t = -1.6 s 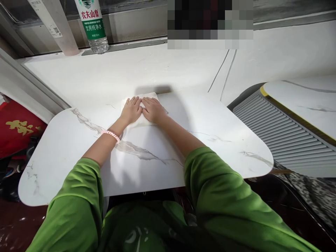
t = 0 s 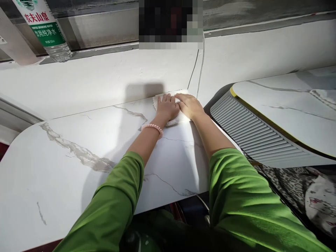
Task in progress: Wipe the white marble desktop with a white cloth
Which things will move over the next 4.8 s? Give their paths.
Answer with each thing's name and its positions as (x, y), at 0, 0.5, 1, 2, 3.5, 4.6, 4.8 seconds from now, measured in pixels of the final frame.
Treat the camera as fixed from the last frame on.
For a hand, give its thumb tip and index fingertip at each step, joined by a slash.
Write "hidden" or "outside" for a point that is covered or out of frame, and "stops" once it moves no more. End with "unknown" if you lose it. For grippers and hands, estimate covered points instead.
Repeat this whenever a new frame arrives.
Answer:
white folded cloth: (174, 108) (176, 134) (160, 161) (138, 123) (108, 124) (88, 144) (85, 132)
left hand: (176, 103)/(173, 97) (177, 134)/(175, 122) (165, 158)/(161, 141) (136, 122)/(136, 113) (104, 121)/(106, 113) (82, 144)/(85, 132) (82, 127)/(86, 121)
right hand: (178, 103)/(172, 97) (180, 133)/(175, 121) (167, 157)/(160, 142) (139, 121)/(137, 113) (109, 119)/(105, 116) (86, 142)/(84, 132) (85, 129)/(85, 119)

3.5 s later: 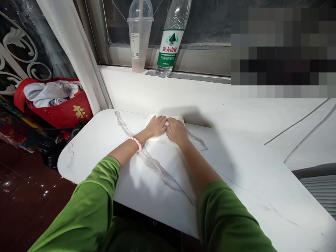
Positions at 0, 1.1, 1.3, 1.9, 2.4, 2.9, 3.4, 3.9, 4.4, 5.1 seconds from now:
white folded cloth: (165, 129) (143, 137) (143, 126) (126, 138) (80, 159) (109, 123) (114, 119) (110, 169) (118, 151) (138, 123)
left hand: (164, 125)/(167, 119) (141, 134)/(145, 126) (145, 121)/(148, 118) (125, 134)/(131, 127) (80, 154)/(87, 142) (109, 120)/(115, 115) (115, 117)/(120, 111) (109, 163)/(116, 149) (117, 148)/(122, 137) (138, 120)/(141, 115)
right hand: (169, 126)/(165, 121) (145, 135)/(144, 126) (146, 124)/(148, 117) (127, 137)/(130, 126) (79, 157)/(85, 141) (110, 121)/(113, 114) (116, 118)/(119, 110) (108, 168)/(112, 150) (118, 151)/(119, 137) (140, 121)/(141, 114)

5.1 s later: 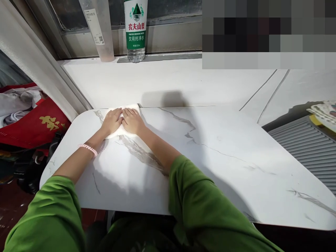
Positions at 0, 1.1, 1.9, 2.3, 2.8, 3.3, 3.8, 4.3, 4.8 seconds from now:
white folded cloth: (122, 120) (146, 131) (164, 162) (180, 176) (172, 117) (184, 135) (221, 182) (198, 129) (191, 117)
left hand: (122, 117)/(124, 111) (145, 127)/(146, 118) (166, 157)/(163, 141) (184, 172)/(182, 152) (174, 114)/(174, 107) (187, 132)/(184, 120) (230, 183)/(222, 159) (203, 126)/(199, 115) (196, 112)/(195, 105)
right hand: (124, 119)/(123, 110) (148, 129)/(145, 118) (169, 161)/(160, 143) (188, 176)/(177, 152) (176, 116)/(171, 107) (190, 133)/(184, 121) (234, 184)/(223, 158) (204, 128)/(198, 116) (198, 114)/(193, 105)

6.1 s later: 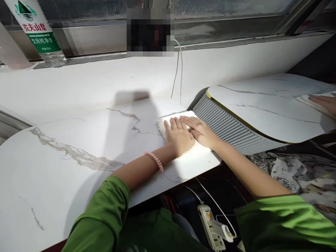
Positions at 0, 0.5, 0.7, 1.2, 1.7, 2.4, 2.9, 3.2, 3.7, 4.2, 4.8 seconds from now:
white folded cloth: (183, 134) (159, 109) (159, 107) (162, 122) (168, 161) (140, 112) (140, 121) (142, 161) (136, 162) (121, 116) (119, 131)
left hand: (188, 131)/(180, 120) (164, 105)/(160, 99) (162, 101)/(159, 96) (165, 117)/(161, 110) (172, 158)/(166, 141) (141, 107)/(140, 102) (140, 118)/(138, 110) (144, 157)/(142, 141) (135, 157)/(135, 142) (118, 112)/(118, 105) (117, 128)/(117, 119)
right hand: (189, 129)/(176, 119) (165, 105)/(158, 99) (165, 102)/(157, 97) (167, 118)/(160, 110) (174, 158)/(164, 140) (144, 106)/(138, 103) (144, 117)/(138, 110) (147, 156)/(140, 142) (139, 157)/(132, 142) (122, 110)/(118, 106) (121, 126)/(120, 118)

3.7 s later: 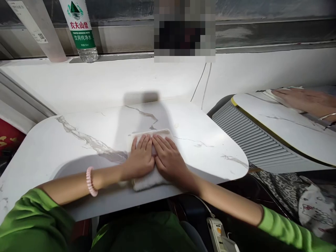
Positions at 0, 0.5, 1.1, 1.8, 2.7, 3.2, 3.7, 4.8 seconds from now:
white folded cloth: (152, 160) (138, 113) (136, 127) (127, 184) (116, 121) (99, 168) (91, 167) (67, 155)
left hand: (152, 155)/(153, 140) (137, 108)/(137, 102) (136, 124)/(136, 115) (127, 178)/(128, 158) (114, 119)/(116, 111) (97, 168)/(99, 150) (88, 167)/(89, 151) (64, 155)/(68, 141)
right hand: (157, 154)/(150, 139) (141, 107)/(137, 103) (139, 123)/(138, 115) (129, 180)/(124, 158) (117, 119)/(116, 111) (98, 169)/(98, 151) (90, 167)/(88, 150) (64, 155)/(67, 139)

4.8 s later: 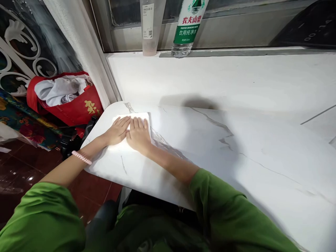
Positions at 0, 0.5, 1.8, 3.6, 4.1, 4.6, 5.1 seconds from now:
white folded cloth: (129, 132) (101, 152) (114, 133) (142, 127) (143, 129) (129, 157) (132, 142)
left hand: (128, 131)/(131, 121) (98, 151)/(104, 136) (114, 131)/(118, 121) (143, 124)/(147, 116) (143, 127)/(146, 119) (128, 153)/(133, 140) (131, 140)/(137, 128)
right hand: (129, 131)/(132, 119) (99, 152)/(102, 136) (114, 132)/(117, 120) unknown

